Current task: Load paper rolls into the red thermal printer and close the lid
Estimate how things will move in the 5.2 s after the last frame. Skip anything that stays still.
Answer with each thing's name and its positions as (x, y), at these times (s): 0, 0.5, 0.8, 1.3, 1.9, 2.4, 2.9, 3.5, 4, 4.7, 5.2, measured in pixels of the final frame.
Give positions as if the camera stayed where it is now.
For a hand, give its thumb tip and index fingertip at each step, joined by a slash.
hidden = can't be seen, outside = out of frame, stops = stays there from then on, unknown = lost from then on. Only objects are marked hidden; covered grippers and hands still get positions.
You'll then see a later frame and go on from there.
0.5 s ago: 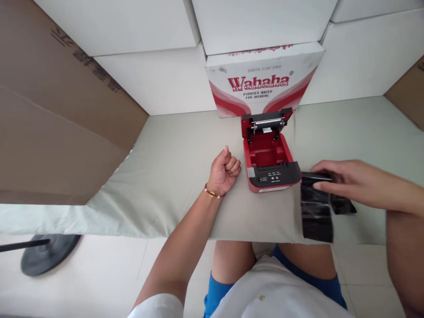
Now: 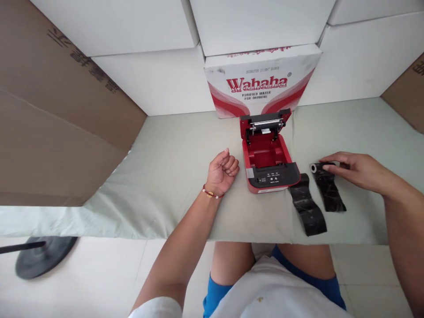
black paper roll with white core: (325, 178) (337, 177) (265, 156) (263, 155) (262, 158) (271, 174) (273, 171) (273, 171) (273, 171) (310, 175) (334, 177)
left hand: (229, 146)/(220, 166) (230, 148)/(227, 167) (247, 183)/(250, 168) (255, 182)/(261, 173) (265, 192)/(271, 183) (261, 188)/(270, 180) (250, 175)/(255, 157) (252, 171)/(237, 136) (245, 161)/(241, 139) (230, 149)/(232, 147) (232, 141)/(223, 166)
right hand: (323, 166)/(316, 164) (321, 166)/(321, 162) (262, 153)/(255, 146) (264, 150)/(258, 146) (284, 105)/(277, 99) (294, 162)/(278, 156) (293, 165)/(280, 158) (294, 184)/(280, 179) (282, 152)/(279, 167) unknown

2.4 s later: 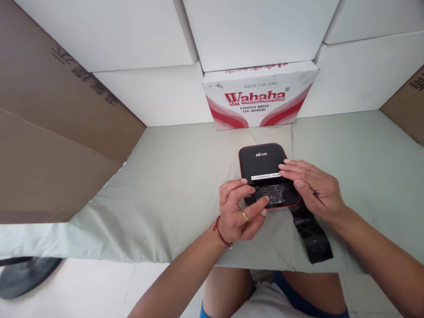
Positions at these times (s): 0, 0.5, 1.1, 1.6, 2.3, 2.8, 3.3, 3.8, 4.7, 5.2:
black paper roll with white core: (311, 231) (311, 231) (311, 231) (311, 231) (311, 231) (311, 231) (325, 213) (264, 173) (270, 192) (270, 192)
black paper roll with white core: (270, 193) (272, 190) (272, 190) (272, 190) (312, 194) (339, 197) (345, 196) stops
left hand: (260, 208)/(269, 200) (248, 194)/(253, 175) (250, 189)/(234, 150) (242, 178)/(239, 153) (227, 164)/(230, 161) (229, 155)/(220, 181) (234, 163)/(224, 180) (253, 204)/(255, 185) (237, 204)/(230, 171) (244, 188)/(245, 166)
right hand: (294, 180)/(278, 174) (293, 183)/(279, 176) (295, 206)/(280, 200) (282, 171)/(279, 185) unknown

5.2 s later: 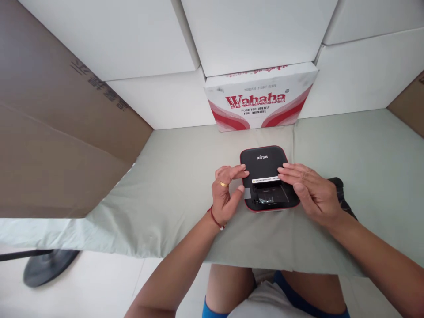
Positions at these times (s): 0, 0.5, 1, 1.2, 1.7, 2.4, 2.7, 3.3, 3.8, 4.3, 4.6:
red thermal printer with black lid: (268, 178) (267, 176) (264, 172) (265, 169) (265, 169) (265, 169) (265, 169) (265, 169) (265, 169) (265, 171) (265, 176)
black paper roll with white core: (270, 194) (270, 194) (270, 194) (270, 194) (259, 170) (304, 224) stops
black paper roll with white core: (340, 194) (340, 194) (340, 194) (340, 194) (340, 194) (340, 194) (322, 198) (275, 180) (251, 175) (255, 180) (266, 195)
left hand: (242, 188)/(243, 166) (246, 192)/(228, 150) (247, 189)/(233, 150) (242, 179)/(234, 150) (213, 155)/(229, 151) (227, 160)/(214, 177) (228, 161)/(216, 177) (227, 166)/(226, 179) (261, 209)/(271, 196) (261, 209)/(269, 202) (260, 211)/(269, 200)
right hand: (294, 183)/(277, 176) (298, 220)/(276, 203) (285, 201)/(276, 202) (270, 167)/(268, 175) (266, 169)/(264, 166) (338, 180)/(327, 172) (326, 181)/(318, 175) (286, 209)/(285, 197) (265, 166)/(258, 160) (282, 134)/(272, 128) (294, 178)/(275, 175)

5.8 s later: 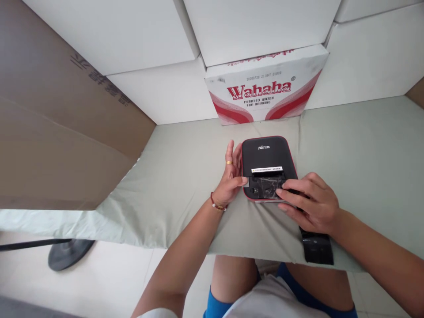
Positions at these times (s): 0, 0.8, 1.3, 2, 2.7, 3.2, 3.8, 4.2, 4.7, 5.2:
black paper roll with white core: (317, 245) (317, 245) (317, 245) (317, 245) (317, 245) (317, 245) (330, 236) (266, 167) (254, 170) (259, 171)
black paper roll with white core: (268, 186) (265, 167) (265, 171) (263, 164) (278, 154) (344, 203) (322, 235) stops
left hand: (251, 180)/(235, 141) (205, 151)/(226, 144) (231, 166)/(213, 173) (237, 167)/(218, 173) (224, 149)/(218, 172) (227, 155)/(221, 173) (205, 148)/(228, 145) (218, 159)/(229, 156) (264, 206)/(279, 197) (267, 205)/(282, 199)
right hand: (281, 202)/(276, 197) (273, 164)/(269, 162) (272, 158)/(269, 159) (272, 159)/(264, 153) (300, 137)/(285, 144) (350, 180)/(344, 182) (325, 219)/(305, 207) (268, 158)/(258, 149) (260, 160)/(252, 158) (288, 140)/(274, 133)

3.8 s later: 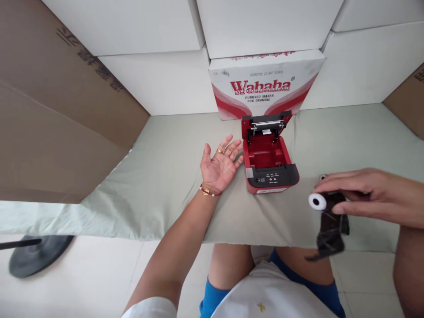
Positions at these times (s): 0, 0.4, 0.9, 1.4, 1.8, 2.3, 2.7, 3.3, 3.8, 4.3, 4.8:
black paper roll with white core: (329, 209) (268, 158) (261, 159) (265, 160) (275, 170) (275, 170) (275, 170) (275, 170) (263, 160) (337, 176) (285, 204)
black paper roll with white core: (323, 178) (323, 178) (323, 178) (323, 178) (323, 178) (323, 178) (323, 178) (323, 178) (323, 178) (323, 178) (331, 192)
left hand: (207, 140)/(230, 138) (222, 149)/(231, 147) (266, 193)/(280, 184) (268, 193)/(283, 186) (263, 191)/(270, 171) (248, 173)/(249, 154) (249, 173)/(231, 138) (250, 174)/(239, 139) (238, 156)/(243, 141) (238, 160)/(217, 163) (241, 166)/(221, 166)
right hand: (320, 202)/(302, 194) (267, 151)/(258, 143) (261, 152)/(253, 151) (290, 133)/(276, 127) (293, 167)/(277, 158) (294, 171)/(279, 160) (292, 195)/(275, 182) (285, 173)/(279, 183) (266, 157)/(263, 155) (326, 183)/(318, 178) (332, 183)/(329, 177)

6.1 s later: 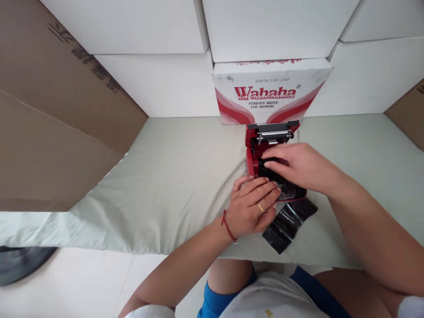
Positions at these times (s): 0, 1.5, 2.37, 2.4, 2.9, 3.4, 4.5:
black paper roll with white core: (293, 220) (293, 220) (293, 220) (293, 220) (293, 220) (293, 220) (273, 167)
black paper roll with white core: (272, 170) (274, 168) (274, 168) (274, 168) (268, 171) (351, 193) (328, 222)
left hand: (273, 205)/(289, 193) (254, 179)/(241, 142) (256, 178)/(243, 140) (253, 175)/(242, 140) (243, 155)/(246, 146) (234, 160)/(231, 164) (252, 183)/(259, 179)
right hand: (269, 158)/(263, 159) (313, 195)/(288, 182) (301, 196)/(290, 195) (303, 186)/(292, 190) (266, 165)/(267, 166) (349, 192)/(346, 181) (275, 160)/(267, 155)

